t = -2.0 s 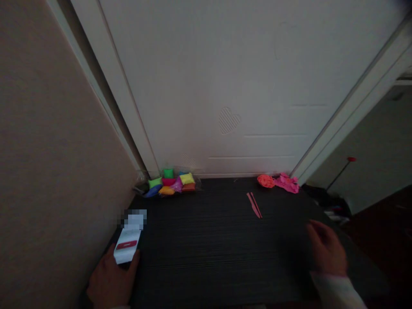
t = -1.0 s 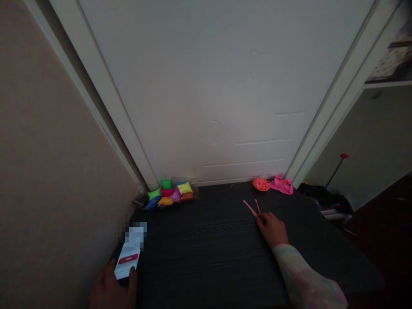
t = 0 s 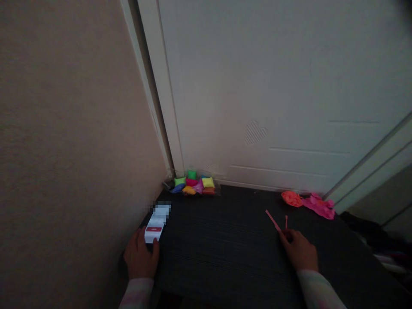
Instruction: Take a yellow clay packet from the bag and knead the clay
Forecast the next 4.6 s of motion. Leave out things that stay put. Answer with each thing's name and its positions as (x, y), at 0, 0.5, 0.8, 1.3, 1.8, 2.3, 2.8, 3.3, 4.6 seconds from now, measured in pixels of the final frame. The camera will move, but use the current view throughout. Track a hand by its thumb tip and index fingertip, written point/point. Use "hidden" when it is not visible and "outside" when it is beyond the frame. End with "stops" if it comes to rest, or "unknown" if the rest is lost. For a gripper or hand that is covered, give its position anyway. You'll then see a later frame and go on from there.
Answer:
left hand: (155, 239)/(143, 228) (155, 238)/(145, 228) (155, 239)/(145, 227) (154, 238)/(144, 228) (154, 238)/(144, 228) (162, 236)/(145, 226) (159, 236)/(145, 227) (157, 236)/(142, 227) (206, 186)/(204, 185)

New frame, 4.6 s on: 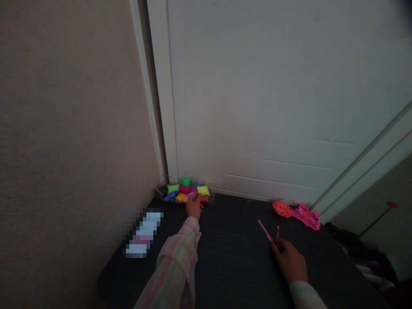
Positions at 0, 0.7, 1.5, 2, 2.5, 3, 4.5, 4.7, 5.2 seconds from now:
yellow clay packet: (203, 191) (203, 191) (200, 189) (201, 190) (209, 198) (223, 216) (234, 219) stops
left hand: (201, 194)/(198, 192) (201, 191)/(202, 197) (197, 193)/(199, 196) (196, 195)/(199, 197) (202, 201)/(202, 200) (215, 216)/(214, 217) (233, 233)/(231, 228) (233, 233)/(231, 228) (233, 232)/(233, 232)
right hand: (272, 243)/(273, 245) (273, 243)/(273, 246) (274, 242)/(273, 244) (273, 242)/(273, 245) (273, 242)/(274, 244) (260, 239)/(257, 236) (234, 233)/(231, 233) stops

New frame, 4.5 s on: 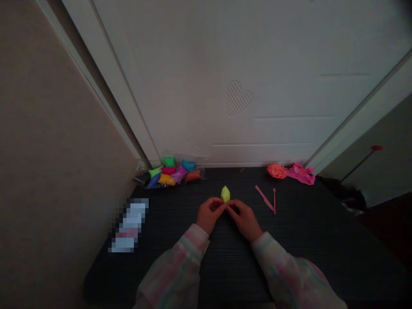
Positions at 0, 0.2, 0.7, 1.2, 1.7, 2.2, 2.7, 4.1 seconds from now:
left hand: (226, 208)/(224, 203) (226, 208)/(223, 203) (226, 207)/(227, 207) (222, 204)/(217, 191) (226, 210)/(220, 194) (227, 211)/(221, 195) (228, 213)/(223, 196) (227, 212)/(221, 192)
right hand: (227, 208)/(224, 208) (228, 208)/(224, 207) (228, 208)/(225, 208) (230, 206)/(229, 208) (232, 206)/(229, 204) (232, 206)/(232, 209) stops

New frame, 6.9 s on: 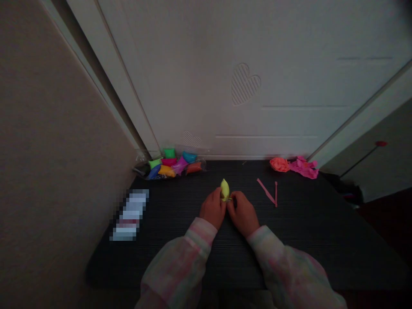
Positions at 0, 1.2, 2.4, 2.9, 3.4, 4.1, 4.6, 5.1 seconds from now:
yellow clay packet: (225, 190) (224, 190) (224, 189) (224, 191) (224, 191) (224, 192) (222, 190) (225, 202)
left hand: (221, 201)/(222, 190) (222, 200)/(222, 189) (223, 200)/(220, 187) (222, 200)/(220, 187) (222, 201)/(223, 187) (222, 201)/(226, 201) (219, 200)/(225, 197) (223, 201)/(224, 196)
right hand: (231, 202)/(229, 199) (229, 202)/(227, 199) (230, 200)/(228, 199) (230, 200)/(228, 197) (230, 201)/(227, 197) (230, 201)/(225, 198) (229, 203)/(223, 196) (230, 206)/(223, 193)

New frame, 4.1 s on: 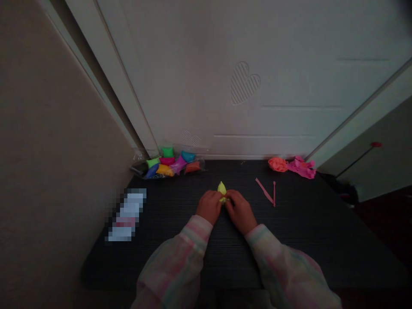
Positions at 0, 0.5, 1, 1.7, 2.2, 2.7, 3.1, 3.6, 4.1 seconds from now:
yellow clay packet: (222, 191) (220, 189) (224, 201) (228, 195) (219, 196) (223, 199) (226, 200) (225, 200) (225, 203)
left hand: (221, 201)/(224, 201) (218, 200)/(223, 196) (221, 201)/(223, 196) (231, 205)/(230, 191) (223, 198)/(223, 194) (223, 202)/(224, 200) (225, 204)/(225, 202) stops
right hand: (228, 201)/(223, 198) (227, 202)/(221, 195) (228, 206)/(221, 192) (228, 202)/(227, 202) (224, 203)/(219, 205) (226, 204)/(224, 203) (228, 204)/(231, 207) (226, 204)/(226, 206) (229, 204)/(226, 208)

